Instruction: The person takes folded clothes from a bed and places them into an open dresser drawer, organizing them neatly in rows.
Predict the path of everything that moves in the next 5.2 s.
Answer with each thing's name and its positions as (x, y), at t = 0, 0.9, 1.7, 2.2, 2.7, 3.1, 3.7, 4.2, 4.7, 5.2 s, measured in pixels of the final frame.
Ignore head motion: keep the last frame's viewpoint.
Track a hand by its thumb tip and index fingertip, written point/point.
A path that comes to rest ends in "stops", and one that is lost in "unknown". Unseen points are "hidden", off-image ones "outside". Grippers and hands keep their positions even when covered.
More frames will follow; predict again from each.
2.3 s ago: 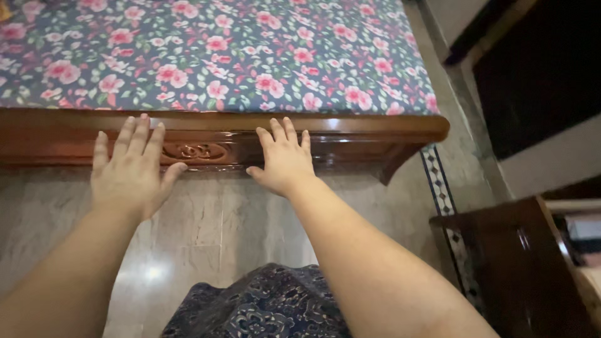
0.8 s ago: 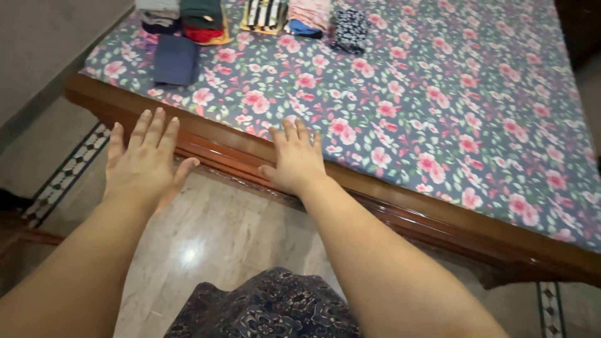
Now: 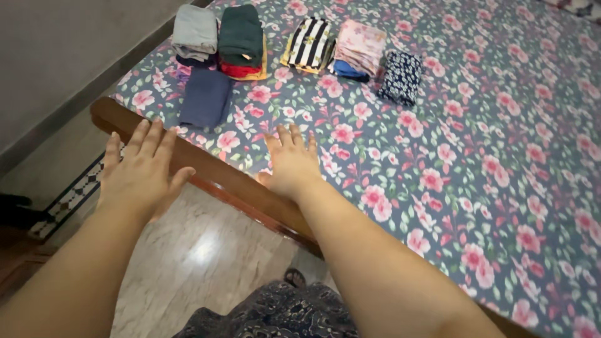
folded slate-blue garment: (205, 98) (205, 98) (223, 108) (221, 112) (226, 112) (248, 126) (299, 166) (355, 202) (414, 224) (450, 245)
left hand: (191, 170)/(171, 125) (193, 102)/(181, 68) (204, 99)/(205, 75) (208, 98)/(209, 73) (214, 95)/(216, 69) (235, 102)/(238, 72) (288, 142)/(299, 109) (342, 177)/(361, 145) (402, 192)/(431, 165) (438, 208)/(475, 185)
right hand: (259, 179)/(268, 134) (238, 124)/(248, 95) (226, 105)/(255, 110) (216, 107)/(236, 115) (226, 108)/(245, 107) (251, 123)/(267, 121) (303, 163)/(317, 161) (360, 204)/(376, 207) (420, 226)/(439, 236) (456, 252)/(476, 271)

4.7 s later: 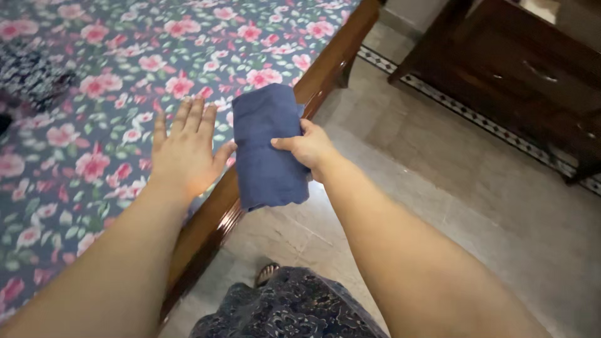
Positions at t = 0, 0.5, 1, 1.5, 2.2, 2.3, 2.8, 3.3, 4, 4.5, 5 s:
folded slate-blue garment: (269, 147) (294, 122) (330, 105) (400, 92) (463, 64) (472, 56) (513, 23) (552, 3) outside outside outside
left hand: (232, 145)/(209, 105) (257, 117)/(243, 73) (288, 100)/(277, 57) (356, 85)/(352, 40) (412, 66)/(415, 26) (422, 60)/(427, 19) (454, 38)/outside (491, 20)/outside (543, 28)/(545, 3) (552, 46)/(550, 25) (565, 74)/(563, 57)
right hand: (272, 142)/(282, 126) (301, 120)/(316, 109) (331, 106)/(347, 97) (392, 94)/(410, 87) (451, 73)/(465, 71) (460, 67)/(468, 66) (498, 39)/(507, 42) (530, 23)/(538, 27) (575, 47)/(577, 54) (581, 58)/(577, 56) (598, 81)/(594, 75)

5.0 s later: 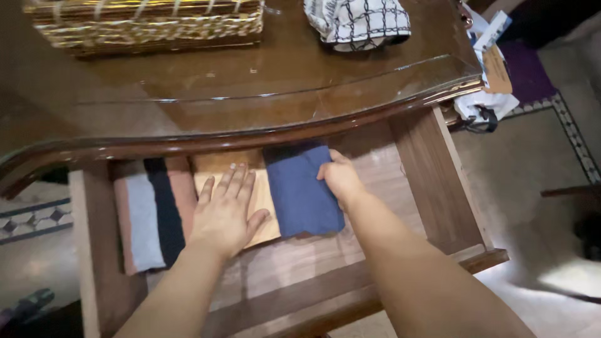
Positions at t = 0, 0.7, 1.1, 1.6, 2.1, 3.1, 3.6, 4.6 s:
folded slate-blue garment: (302, 189) (244, 220) (241, 211) stops
left hand: (266, 212)/(250, 169) (234, 247)/(215, 203) (221, 255)/(193, 209) (217, 266)/(194, 219) (169, 273)/(131, 225) outside unknown
right hand: (321, 175)/(314, 154) (259, 206)/(266, 173) (218, 237)/(208, 202) (241, 239)/(242, 207) (244, 264)/(256, 220) outside outside unknown

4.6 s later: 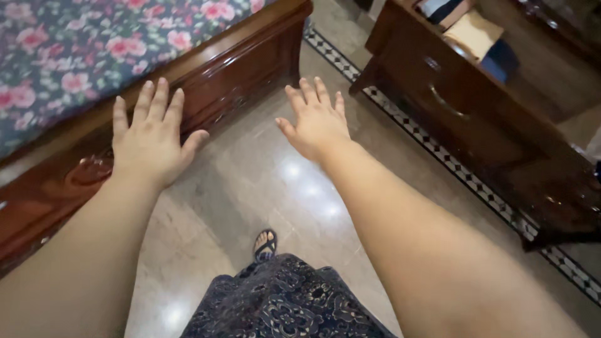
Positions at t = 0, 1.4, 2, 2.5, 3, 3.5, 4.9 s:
left hand: (204, 133)/(175, 89) outside outside outside outside outside outside
right hand: (279, 122)/(290, 88) (128, 269)/(115, 218) (21, 311)/outside outside outside outside outside

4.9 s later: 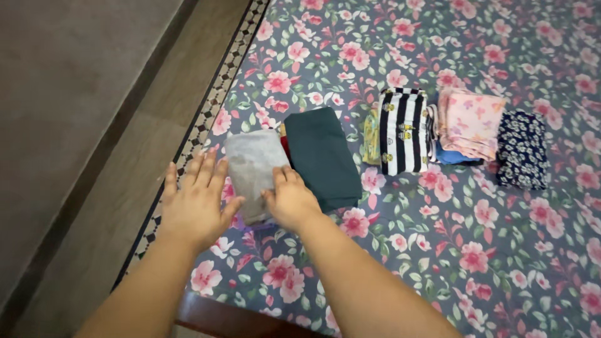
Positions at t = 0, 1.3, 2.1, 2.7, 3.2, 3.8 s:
folded light gray garment: (257, 172) (232, 177) (256, 238) (373, 317) outside outside
left hand: (240, 199)/(221, 160) (217, 172)/(192, 165) (247, 238)/(254, 205) (341, 294)/(354, 237) outside/(479, 327) outside
right hand: (265, 192)/(278, 168) (235, 183)/(237, 168) (268, 254)/(260, 233) outside/(377, 312) outside outside

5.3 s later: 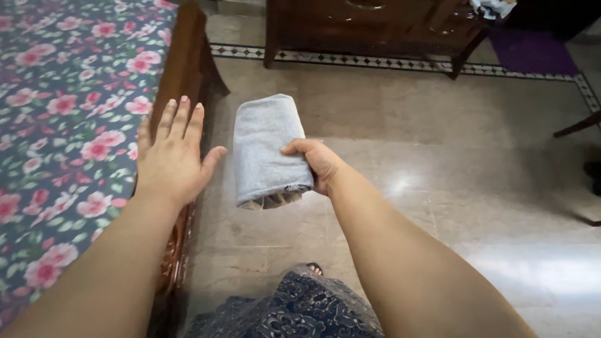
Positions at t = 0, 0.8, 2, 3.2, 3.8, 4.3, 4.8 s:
folded light gray garment: (270, 150) (372, 55) outside outside outside outside outside
left hand: (222, 148)/(196, 103) (314, 75)/(302, 37) (349, 1)/outside outside outside outside outside
right hand: (284, 149)/(275, 150) (362, 83)/(349, 90) (388, 16)/(376, 24) outside outside outside outside

